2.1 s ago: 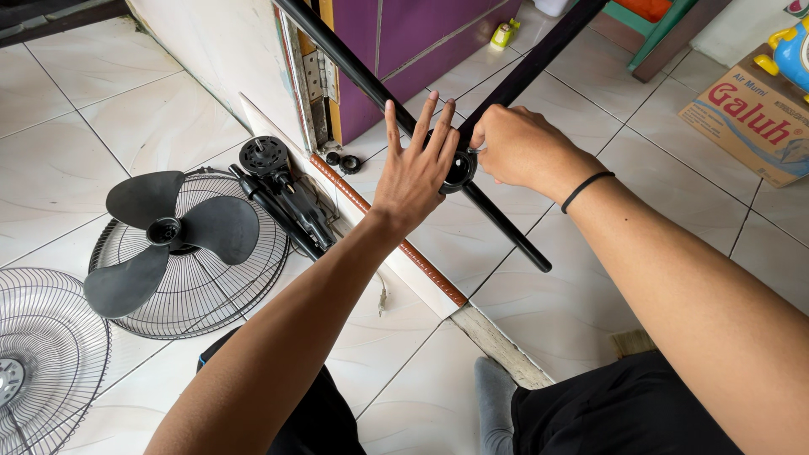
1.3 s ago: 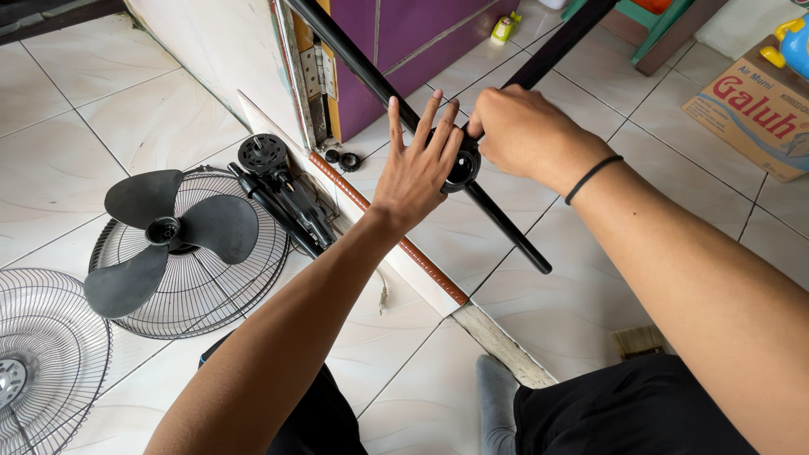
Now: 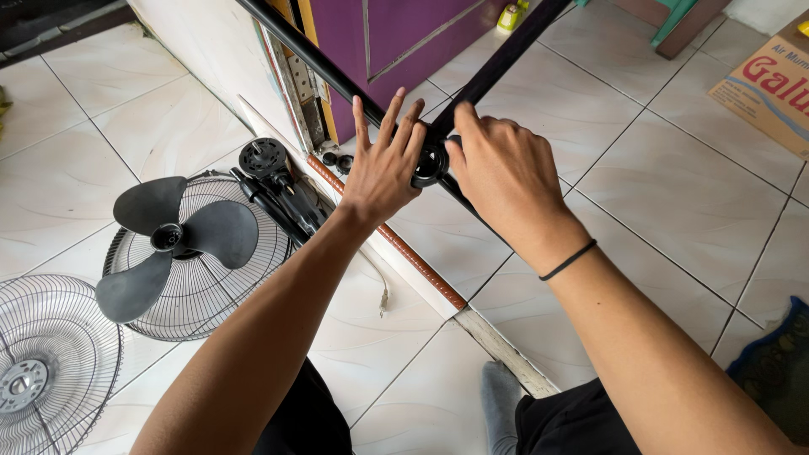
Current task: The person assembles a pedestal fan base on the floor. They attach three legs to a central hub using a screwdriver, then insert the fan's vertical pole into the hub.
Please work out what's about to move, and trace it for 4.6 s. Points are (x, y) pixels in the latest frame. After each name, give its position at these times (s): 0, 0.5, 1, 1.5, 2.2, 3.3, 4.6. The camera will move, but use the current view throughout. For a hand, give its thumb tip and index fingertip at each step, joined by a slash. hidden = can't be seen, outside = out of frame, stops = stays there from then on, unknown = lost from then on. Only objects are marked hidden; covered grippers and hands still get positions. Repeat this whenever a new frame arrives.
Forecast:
black-handled screwdriver: (456, 140) (468, 143) (465, 144) (465, 148) (470, 152) (464, 158) (478, 155)
right hand: (454, 148)/(471, 136) (460, 141)/(482, 147) (458, 149)/(484, 153) (462, 145)/(481, 164) (461, 154)/(471, 151) (463, 167)/(471, 151) (470, 154)/(481, 157)

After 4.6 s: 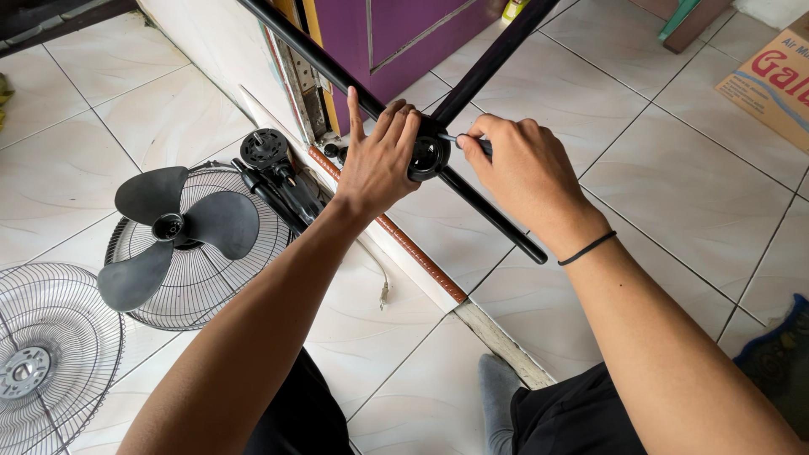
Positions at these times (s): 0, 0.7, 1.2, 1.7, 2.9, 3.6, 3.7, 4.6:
black-handled screwdriver: (475, 144) (469, 147) (470, 144) (466, 147) (454, 145) hidden hidden (466, 150)
left hand: (415, 184)/(411, 112) (412, 187)/(413, 109) (411, 184)/(412, 111) (410, 185)/(414, 115) (415, 195)/(417, 125) (414, 194)/(421, 127) stops
right hand: (467, 143)/(479, 146) (462, 147)/(474, 152) (465, 151)/(481, 154) (461, 154)/(471, 147) (480, 153)/(476, 144) (472, 155)/(466, 154) (458, 158)/(473, 164) (461, 157)/(461, 147)

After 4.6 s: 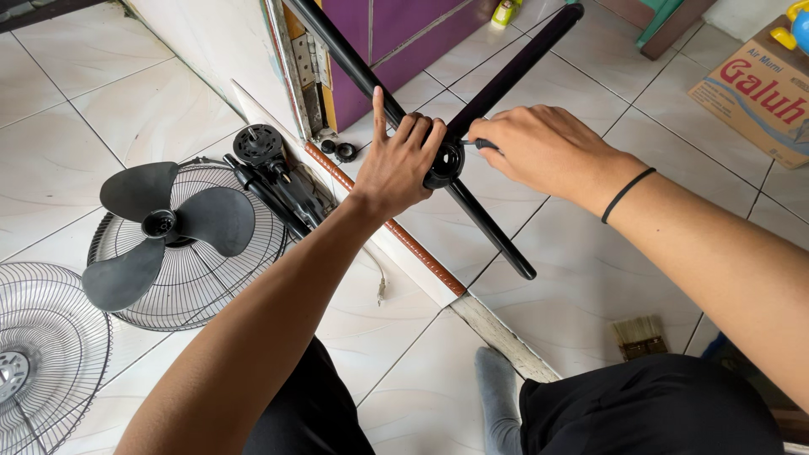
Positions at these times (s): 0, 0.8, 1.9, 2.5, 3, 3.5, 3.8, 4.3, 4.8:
black cross-shaped fan base: (442, 162) (443, 161) (443, 161) (459, 168) (475, 180) (473, 211) (473, 217) stops
black-handled screwdriver: (483, 144) (482, 146) (470, 148) (498, 158) (529, 179) (571, 231) (589, 260) (596, 275) (591, 269)
left hand: (423, 188)/(435, 126) (424, 192)/(435, 124) (426, 188)/(435, 124) (443, 198)/(452, 134) (466, 215)/(465, 156) (467, 242)/(465, 185) (468, 248)/(465, 190) (471, 248)/(467, 191) (476, 248)/(469, 190)
right hand: (478, 151)/(477, 141) (480, 159)/(484, 136) (505, 150)/(478, 135) (488, 160)/(489, 169) (518, 186)/(506, 185) (563, 231)/(562, 223) (582, 258)/(590, 251) (589, 272)/(599, 268) (588, 248)/(601, 243)

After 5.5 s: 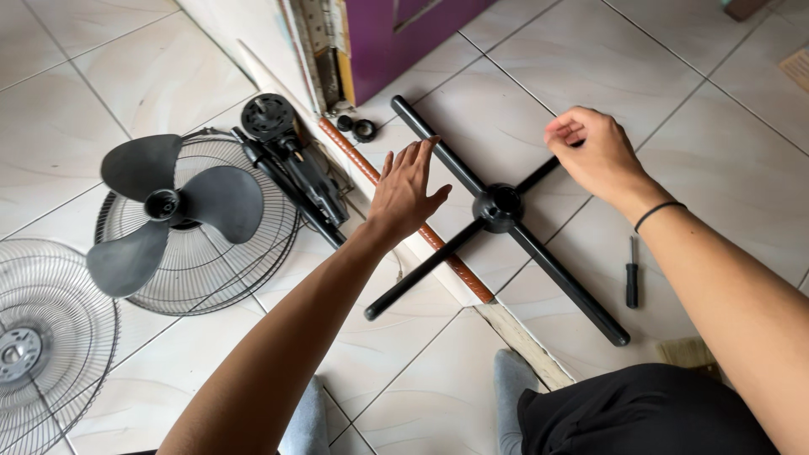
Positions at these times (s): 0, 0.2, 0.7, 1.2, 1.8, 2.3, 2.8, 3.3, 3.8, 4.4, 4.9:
black fan pole: (288, 186) (288, 186) (288, 186) (288, 186) (293, 199) (285, 195) (293, 156) (409, 92) (563, 85) (566, 114) (560, 116)
left hand: (449, 191)/(433, 134) (409, 186)/(390, 135) (303, 200)/(269, 163) (267, 213)/(240, 193) (261, 207)/(243, 189) (261, 200)/(243, 184) (285, 173)/(261, 149) (417, 184)/(388, 136) (515, 199)/(501, 157) (517, 204)/(507, 160) (513, 209)/(504, 170)
right hand: (549, 140)/(551, 136) (479, 116)/(481, 114) (309, 165)/(315, 164) (293, 214)/(297, 191) (293, 208)/(290, 176) (279, 203)/(289, 179) (293, 172)/(297, 133) (400, 128)/(423, 70) (541, 130)/(591, 57) (546, 155)/(583, 103) (539, 159)/(573, 109)

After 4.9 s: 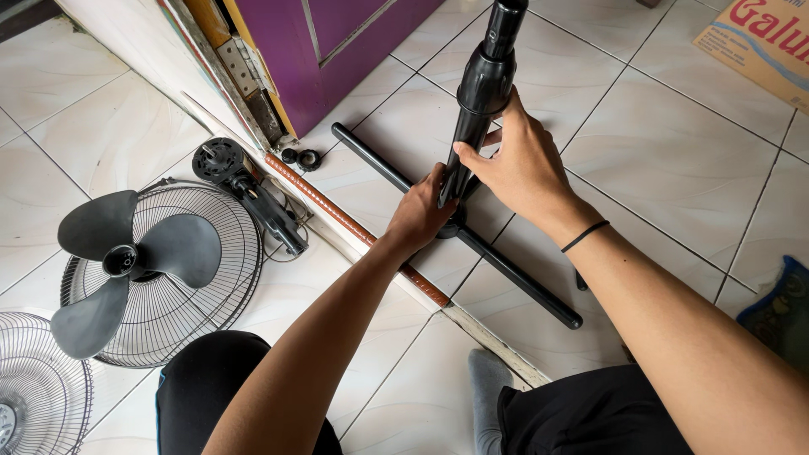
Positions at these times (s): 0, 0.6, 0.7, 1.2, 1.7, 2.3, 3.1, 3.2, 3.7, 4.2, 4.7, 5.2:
black fan pole: (478, 109) (489, 118) (489, 120) (483, 118) (475, 115) (490, 113) (483, 113) (483, 114) (482, 115) (481, 115) (495, 110) (490, 116)
left hand: (457, 203)/(445, 167) (446, 223)/(436, 190) (447, 222)/(437, 187) (448, 219)/(438, 184) (446, 218)/(434, 182) (447, 218)/(436, 184) (447, 217)/(436, 181) (447, 220)/(438, 187) (447, 220)/(439, 191) (449, 220)/(437, 187) (462, 210)/(447, 185) (496, 165)/(466, 163)
right hand: (458, 152)/(481, 101) (455, 144)/(484, 114) (452, 147)/(486, 117) (467, 126)/(492, 88) (453, 106)/(485, 71) (459, 80)/(516, 42) (455, 94)/(492, 53) (451, 85)/(501, 45) (457, 97)/(512, 54) (451, 99)/(501, 50) (471, 103)/(511, 32) (471, 87)/(479, 58)

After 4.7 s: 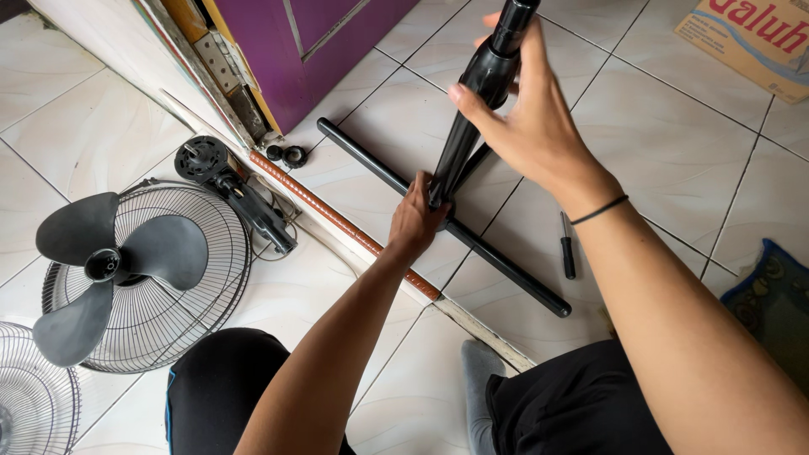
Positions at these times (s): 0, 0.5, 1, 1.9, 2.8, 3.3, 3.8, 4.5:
black fan pole: (478, 101) (470, 109) (462, 110) (461, 110) (466, 114) (469, 107) (464, 107) (457, 105)
left hand: (450, 204)/(434, 179) (482, 157)/(452, 156) (475, 164)/(468, 143) (478, 137)/(460, 148) (441, 221)/(429, 188) (441, 218)/(431, 187) (439, 221)/(432, 185) (438, 220)/(427, 191)
right hand: (453, 95)/(491, 20) (453, 78)/(460, 48) (452, 37)/(457, 56) (450, 49)/(448, 75) (455, 37)/(460, 69) (460, 60)/(463, 60) (448, 69)/(466, 40) (440, 44)/(443, 61)

